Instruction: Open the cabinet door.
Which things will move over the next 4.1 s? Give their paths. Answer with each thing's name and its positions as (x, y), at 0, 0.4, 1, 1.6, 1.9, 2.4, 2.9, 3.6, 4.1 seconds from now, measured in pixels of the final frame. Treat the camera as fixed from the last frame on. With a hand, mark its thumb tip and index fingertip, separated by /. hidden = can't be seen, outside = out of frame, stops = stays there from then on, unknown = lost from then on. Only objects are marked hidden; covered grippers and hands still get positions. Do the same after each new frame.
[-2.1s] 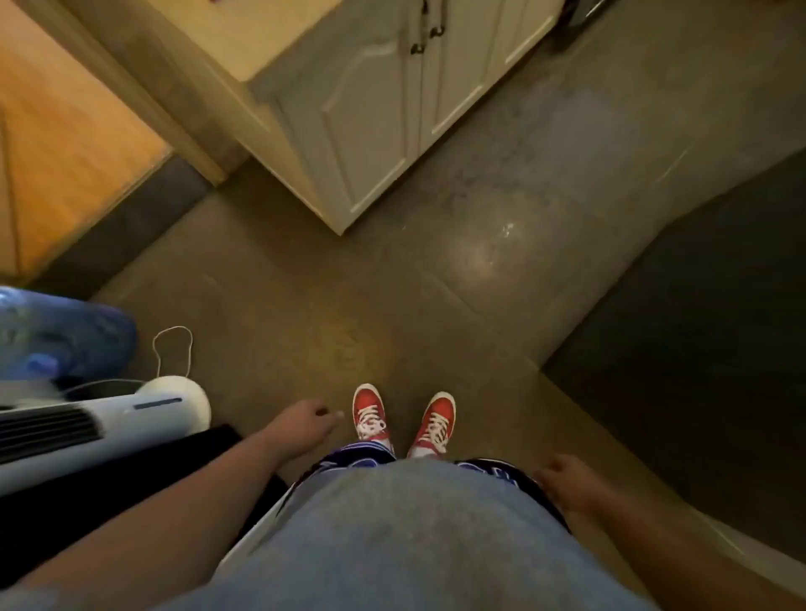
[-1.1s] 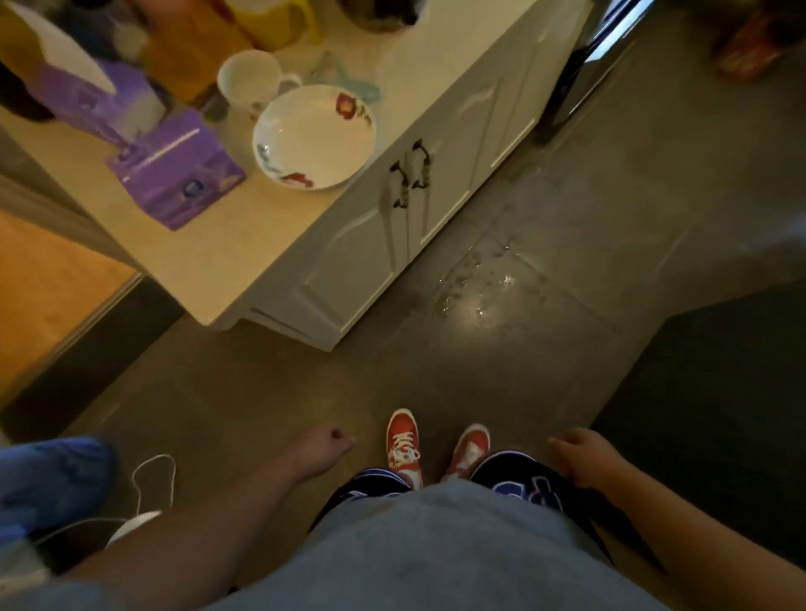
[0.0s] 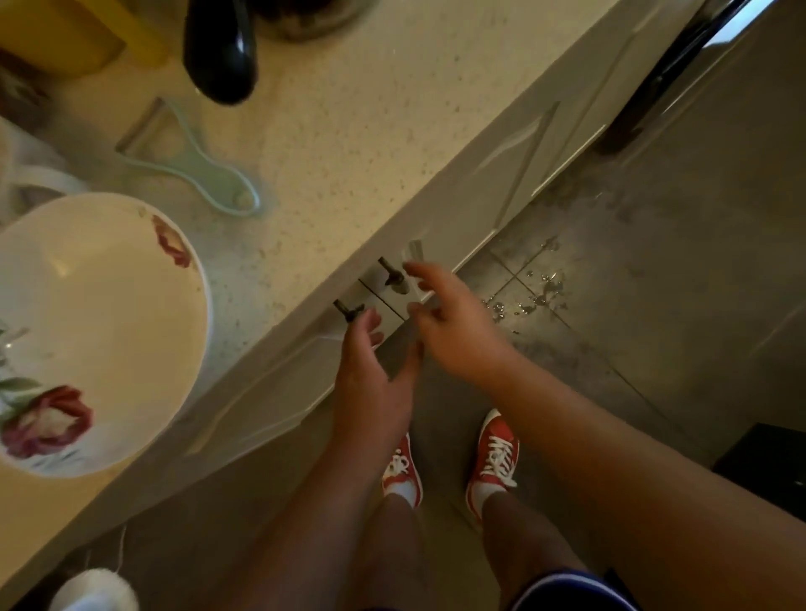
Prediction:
white cabinet door: (476, 202) (480, 200) (535, 216) (555, 220) (569, 214) (599, 174) (610, 148) (665, 183) (665, 183)
left hand: (419, 342)/(375, 302) (414, 355)/(365, 301) (521, 405)/(526, 339) (613, 322)/(692, 272) (662, 334)/(767, 262) (770, 283)/outside outside (457, 348)/(446, 323) (351, 391)/(328, 341)
right hand: (411, 305)/(404, 263) (394, 312)/(395, 273) (494, 386)/(521, 340) (618, 386)/(681, 345) (697, 375)/(712, 361) (790, 307)/outside outside (501, 342)/(495, 327) (353, 310)/(340, 297)

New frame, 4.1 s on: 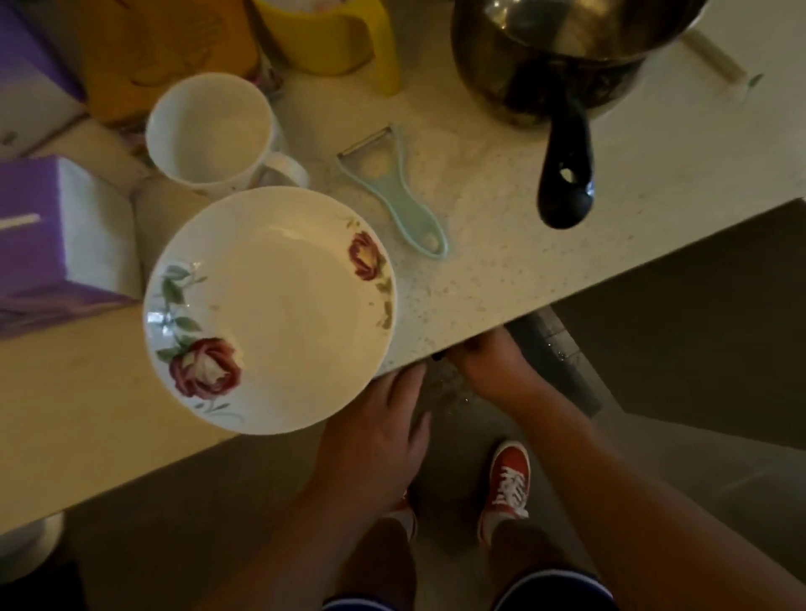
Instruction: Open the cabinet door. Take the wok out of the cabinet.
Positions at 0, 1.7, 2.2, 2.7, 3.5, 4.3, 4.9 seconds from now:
white cabinet door: hidden (248, 512) (223, 524) (190, 525) (200, 558) stops
black wok with wooden handle: hidden (284, 338) (284, 338) (284, 338) (284, 338) (284, 338) (311, 339)
left hand: (425, 421)/(415, 366) outside unknown
right hand: (443, 347)/(434, 331) outside outside outside (413, 405)/(404, 381) (457, 311)/(450, 284) (419, 375)/(418, 376)

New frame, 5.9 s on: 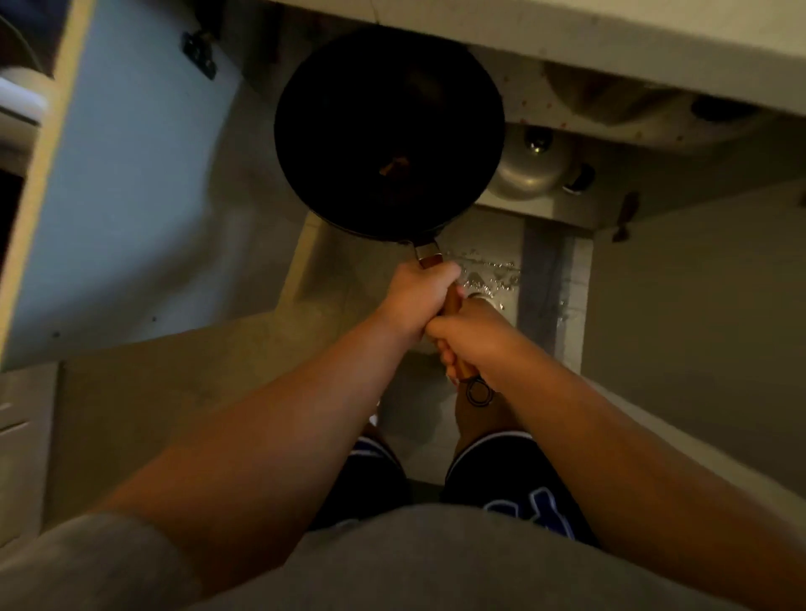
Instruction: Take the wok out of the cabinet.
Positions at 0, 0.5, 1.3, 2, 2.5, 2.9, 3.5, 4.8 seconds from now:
black wok with wooden handle: (390, 136) (510, 308) hidden hidden hidden hidden hidden hidden
left hand: (454, 274)/(464, 286) (508, 485)/(498, 497) outside outside outside outside outside outside
right hand: (431, 337)/(433, 335) (425, 544)/(427, 550) outside outside outside outside outside outside

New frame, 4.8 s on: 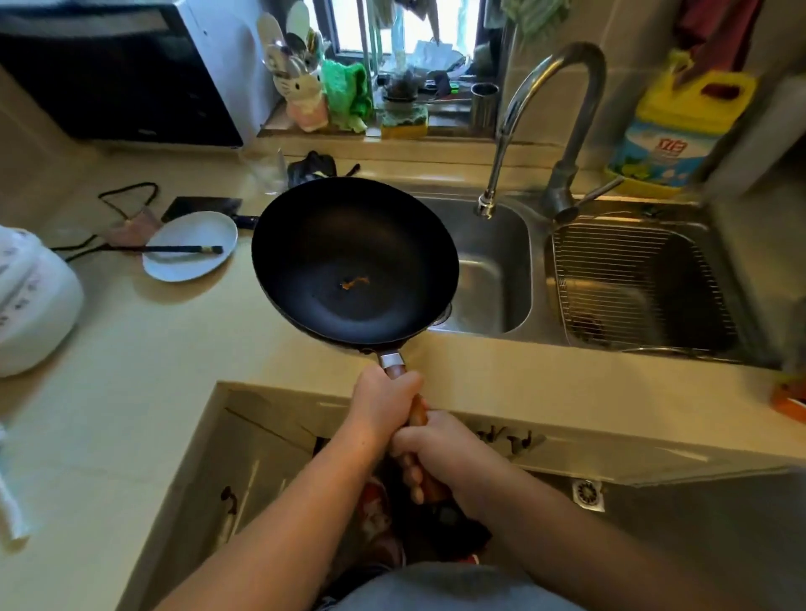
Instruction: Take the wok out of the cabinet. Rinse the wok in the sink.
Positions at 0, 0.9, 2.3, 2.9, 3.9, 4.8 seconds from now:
black wok with wooden handle: (355, 263) (422, 235) (445, 254) (447, 253) (442, 248) (453, 208)
left hand: (416, 380)/(414, 391) (442, 299)/(437, 305) (428, 308)/(432, 320) (429, 311)/(433, 322) (423, 337)/(426, 324) (428, 358)/(421, 320)
right hand: (389, 449)/(387, 445) (402, 309)/(406, 301) (594, 175)/(591, 185) (596, 195)/(593, 198) (400, 308)/(400, 313) (404, 307)/(403, 309)

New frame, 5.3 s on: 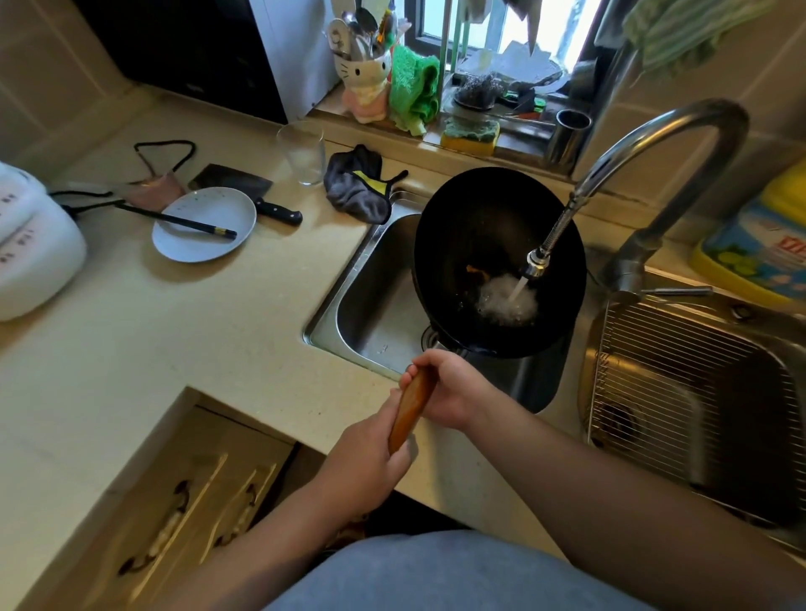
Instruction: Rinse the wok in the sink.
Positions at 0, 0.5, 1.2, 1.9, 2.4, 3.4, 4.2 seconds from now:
black wok with wooden handle: (499, 263) (500, 292) (514, 286) (465, 311) (461, 296) (485, 295) (515, 280)
left hand: (413, 435)/(405, 378) (394, 447)/(409, 408) (406, 453)/(422, 405) (378, 430)/(386, 418) (405, 380)/(405, 376) (471, 349)/(477, 308) (516, 317)/(533, 328)
right hand: (409, 366)/(415, 365) (399, 381)/(394, 381) (416, 386)/(410, 386) (391, 367)/(381, 371) (392, 321)/(383, 344) (442, 312)/(439, 332) (489, 290)/(473, 296)

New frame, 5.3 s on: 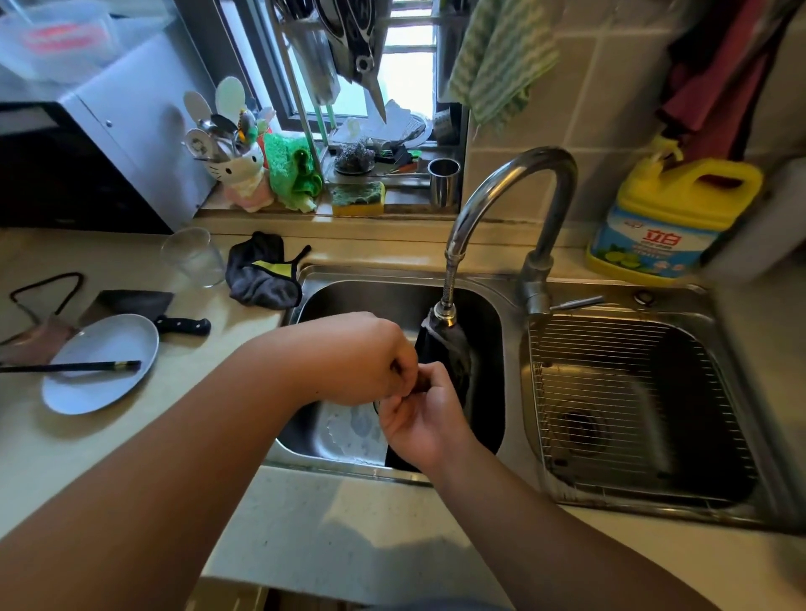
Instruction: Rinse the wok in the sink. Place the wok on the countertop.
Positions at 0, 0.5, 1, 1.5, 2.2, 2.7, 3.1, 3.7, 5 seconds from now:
black wok with wooden handle: (441, 359) (404, 358) (373, 385) (376, 409) (388, 370) (398, 360) (385, 364) (348, 362) (308, 428)
left hand: (403, 380)/(410, 398) (335, 400)/(354, 407) (287, 480)/(305, 467) (277, 525)/(295, 508) (325, 460)/(339, 455) (321, 438)/(337, 439) (310, 441)/(329, 439) (293, 435)/(306, 457) outside
right hand: (401, 366)/(393, 369) (347, 368)/(341, 383) (306, 423)/(316, 430) (305, 457)/(314, 470) (527, 324)/(522, 337) (579, 290)/(577, 293) (548, 309)/(543, 314) (316, 398)/(305, 411) (331, 597)/outside

